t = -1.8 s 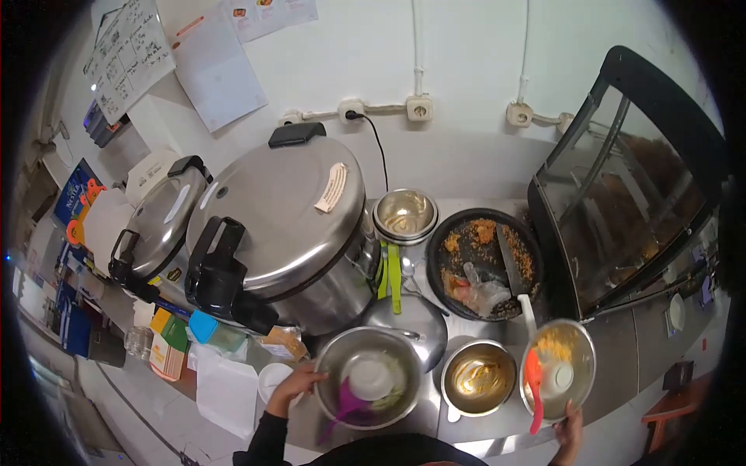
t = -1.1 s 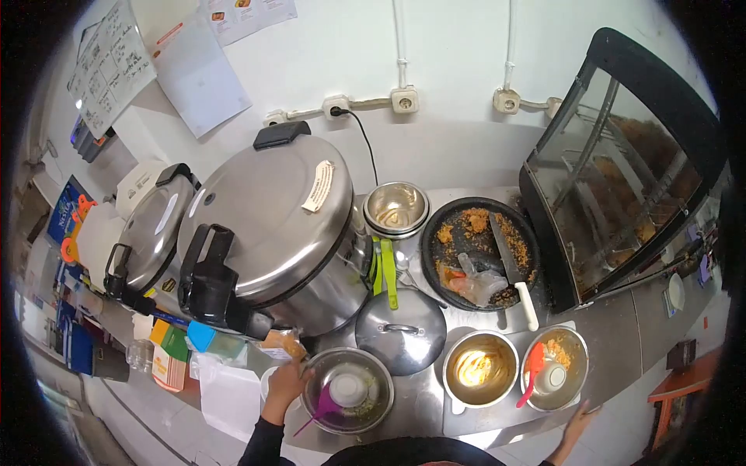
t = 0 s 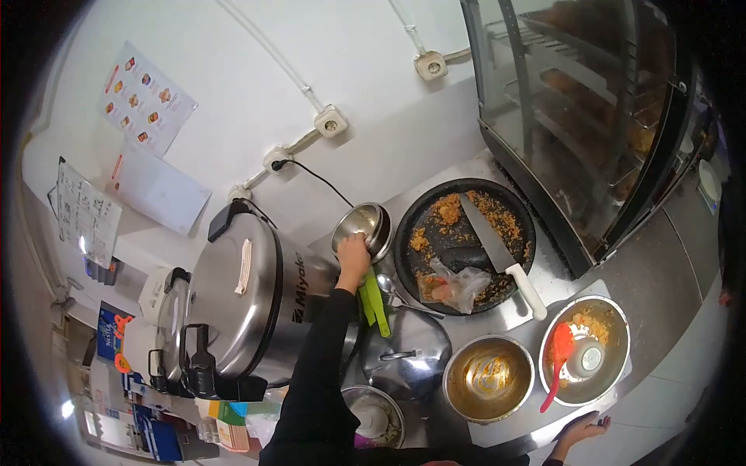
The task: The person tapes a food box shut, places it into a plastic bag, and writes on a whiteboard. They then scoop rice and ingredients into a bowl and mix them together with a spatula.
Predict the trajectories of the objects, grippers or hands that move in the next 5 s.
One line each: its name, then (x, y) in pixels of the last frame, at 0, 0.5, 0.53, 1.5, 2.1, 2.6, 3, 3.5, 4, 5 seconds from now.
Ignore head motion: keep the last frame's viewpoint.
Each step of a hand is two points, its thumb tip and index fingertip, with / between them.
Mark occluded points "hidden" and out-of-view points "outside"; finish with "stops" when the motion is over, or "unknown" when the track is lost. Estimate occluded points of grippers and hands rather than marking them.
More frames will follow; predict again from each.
steel mixing bowl with purple spatula: (373, 417) (373, 417) (373, 417) (373, 417) (373, 417) (373, 417) (373, 417) (373, 417) (376, 411) (359, 230)
small steel bowl: (358, 227) (359, 224) (359, 223) (355, 222) (356, 230) (357, 234) (354, 241) (329, 263) (329, 263) hidden
left hand: (367, 240)/(364, 237) (360, 232)/(357, 231) (359, 231)/(356, 230) (348, 225)/(346, 224) (373, 247)/(368, 244) (371, 257)/(366, 252) (369, 263)/(365, 257) (300, 426)/(299, 422) (344, 431)/(348, 430) (352, 248)/(363, 247)
right hand: (598, 409)/(608, 414) (599, 406)/(609, 409) (599, 406)/(608, 409) (599, 405)/(606, 409) (600, 406)/(608, 408) (600, 406)/(608, 406) (599, 405)/(609, 407) (599, 400)/(608, 398) (600, 403)/(605, 403) (488, 414)/(505, 403)

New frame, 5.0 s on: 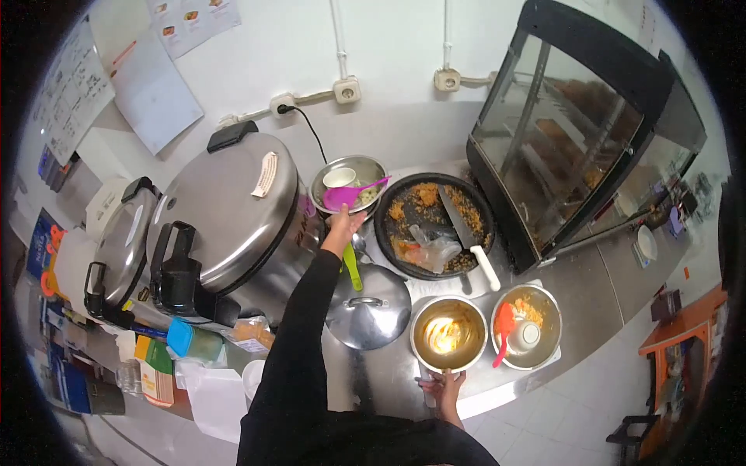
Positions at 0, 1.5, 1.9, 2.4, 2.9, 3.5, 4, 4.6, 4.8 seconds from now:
steel mixing bowl with orange food: (526, 327) (526, 327) (521, 329) (354, 386) (316, 389) (201, 442) (133, 427) (107, 366) (104, 349)
steel mixing bowl with purple spatula: (350, 188) (350, 206) (350, 206) (350, 206) (350, 206) hidden hidden hidden hidden
sauce-stained steel bowl: (449, 334) (342, 183) (342, 183) (342, 183) (342, 183) hidden hidden hidden hidden
red-orange spatula: (504, 327) (504, 327) (501, 327) (333, 379) (298, 389) (196, 441) (135, 432) (109, 368) (105, 349)
small cream cup: (527, 336) (527, 336) (522, 338) (360, 393) (326, 393) (207, 448) (136, 429) (109, 370) (105, 353)
left hand: (343, 199)/(350, 203) (391, 343)/(396, 335) (490, 334)/(485, 320) (311, 394)/(307, 379) (285, 416)/(279, 406) outside/(193, 462) (132, 448)/(134, 446) (103, 381)/(102, 376) (101, 360)/(102, 356)
right hand: (449, 366)/(458, 363) (463, 312)/(473, 292) (555, 343)/(553, 340) (402, 393)/(401, 397) (352, 391)/(357, 380) (215, 448)/(218, 431) (136, 418)/(137, 410) (111, 363)/(114, 357) (104, 350)/(103, 341)

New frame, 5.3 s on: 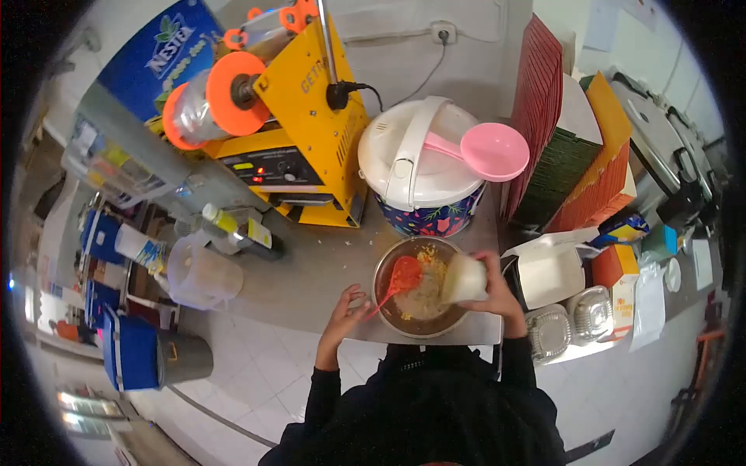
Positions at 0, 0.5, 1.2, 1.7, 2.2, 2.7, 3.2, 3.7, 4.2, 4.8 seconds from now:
small cream cup: (464, 280) (488, 283) stops
pink rice scoop: (490, 151) (490, 151) (385, 91) (408, 93) (408, 128) (412, 159) (421, 178) (419, 132) (423, 277) (429, 272)
white rice cooker lid: (420, 151) (420, 151) (432, 148) (427, 38) (444, 44) stops
left hand: (367, 300)/(357, 283) (444, 161)/(447, 139) (408, 159)/(397, 135) (388, 109)/(392, 82) (400, 113)/(409, 99) (399, 155)/(411, 138) (420, 158)/(433, 152) (405, 155)/(413, 145) (404, 272)/(424, 250) (418, 271)/(432, 248)
right hand: (460, 304)/(473, 256) (472, 293)/(512, 276) (442, 227)/(465, 191) (459, 39)/(484, 13) (480, 132)/(524, 119) (410, 214)/(486, 188) (410, 215)/(487, 186) (462, 263)/(506, 228) (508, 297)/(526, 282) (498, 301)/(507, 291)

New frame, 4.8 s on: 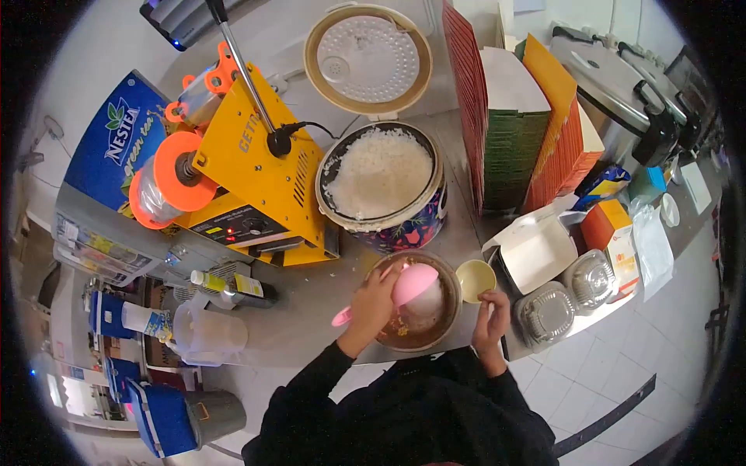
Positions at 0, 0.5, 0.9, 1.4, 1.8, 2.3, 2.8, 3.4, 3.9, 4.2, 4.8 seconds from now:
steel mixing bowl with orange food: (414, 303) (414, 303) (414, 303) (414, 303) (414, 303) (414, 303) (414, 303) (414, 303) (408, 305) (434, 274) (466, 312)
red-orange spatula: (388, 298) (388, 298) (388, 298) (388, 298) (388, 298) (388, 298) (388, 298) (388, 298) (383, 297) (394, 305) (421, 323)
pink rice scoop: (411, 285) (290, 321) (324, 215) (384, 191) (362, 165) (354, 268) (267, 268) (405, 142) (416, 149) stops
white rice cooker lid: (367, 59) (361, 61) (359, 58) (363, 59) (363, 59) (363, 59) (349, 101) (371, 182) stops
white wrapping paper sheet: (653, 249) (653, 249) (653, 249) (653, 249) (653, 249) (653, 249) (653, 249) (653, 249) (653, 249) (645, 331) (665, 254)
left hand: (397, 289)/(405, 264) (307, 328)/(309, 322) (311, 234)/(306, 205) (366, 184)/(375, 162) (348, 183)/(360, 161) (353, 281)/(342, 259) (293, 289)/(283, 267) (401, 157)/(364, 126) (383, 300)/(382, 301) (455, 290)/(445, 291) (460, 325)/(443, 328)
right hand: (483, 298)/(489, 287) (370, 38)/(391, 6) (365, 72)/(391, 38) (394, 232)/(445, 183) (414, 237)/(456, 189) (392, 108)/(419, 62) (417, 103)/(419, 85) (480, 300)/(506, 288) (629, 346)/(624, 355) (636, 312)/(634, 307) (638, 266)/(641, 267)

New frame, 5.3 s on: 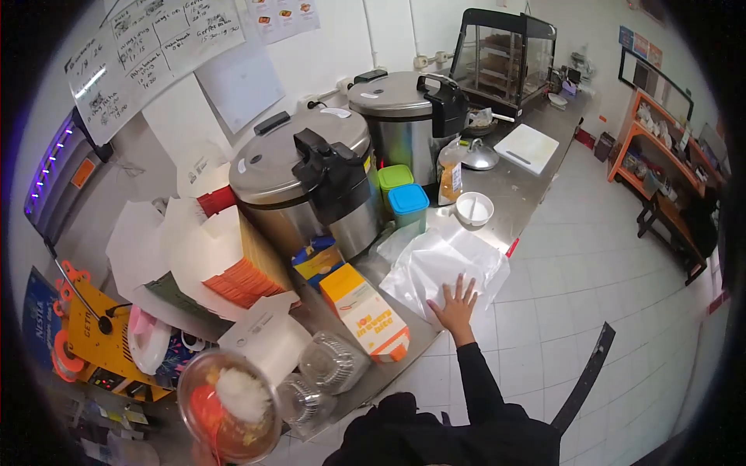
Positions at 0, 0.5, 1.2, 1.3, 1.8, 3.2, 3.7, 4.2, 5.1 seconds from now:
steel mixing bowl with orange food: (230, 407) (455, 258) (513, 201) (516, 192) (519, 160) (514, 174) (501, 182) stops
red-orange spatula: (209, 414) (427, 269) (493, 217) (498, 208) (500, 175) stops
white wrapping paper sheet: (445, 274) (403, 261) (439, 273) stops
plastic packet of orange sauce: hidden hidden hidden hidden hidden (473, 123) (473, 123) (473, 117) (517, 148)
left hand: (203, 425)/(206, 424) (420, 274)/(423, 279) (458, 241)/(442, 234) (458, 236)/(442, 231) (429, 199)/(407, 192) (506, 177)/(498, 177) (509, 173)/(500, 174) (509, 177)/(502, 174) (521, 149)/(511, 147)
right hand: (432, 300)/(447, 281) (486, 246)/(474, 247) (536, 195)/(531, 196) (537, 187)/(531, 187) (522, 188)/(518, 174) (525, 170)/(522, 168) (504, 151)/(501, 149) (472, 119)/(470, 115) (513, 129)/(510, 131)

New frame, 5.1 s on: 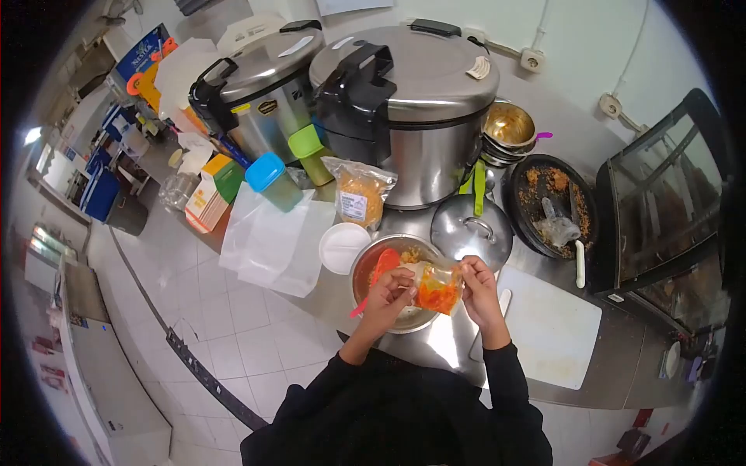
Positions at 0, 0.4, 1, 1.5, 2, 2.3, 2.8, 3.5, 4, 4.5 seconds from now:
red-orange spatula: (384, 268) (384, 268) (384, 268) (381, 265) (412, 311) (392, 290) (388, 298) (379, 297) (411, 311) (404, 307)
plastic packet of orange sauce: (437, 288) (413, 318) (414, 303) (415, 311) (415, 309) (413, 303) (404, 317) (413, 309) (414, 307) (419, 318)
left hand: (415, 290)/(411, 268) (394, 313)/(387, 304) (400, 299)/(398, 295) (372, 290)/(364, 272) (397, 330)/(392, 325) (374, 308)/(370, 310) (370, 306)/(366, 309) (363, 299)/(361, 303) (396, 324)/(397, 319) (387, 315)/(386, 315)
right hand: (466, 264)/(462, 261) (431, 309)/(427, 303) (422, 323)/(423, 312) (429, 326)/(426, 318) (435, 319)/(436, 316) (437, 314)/(435, 308) (415, 314)/(415, 311) (427, 318)/(424, 315) (434, 321)/(427, 313) (437, 323)/(429, 313)

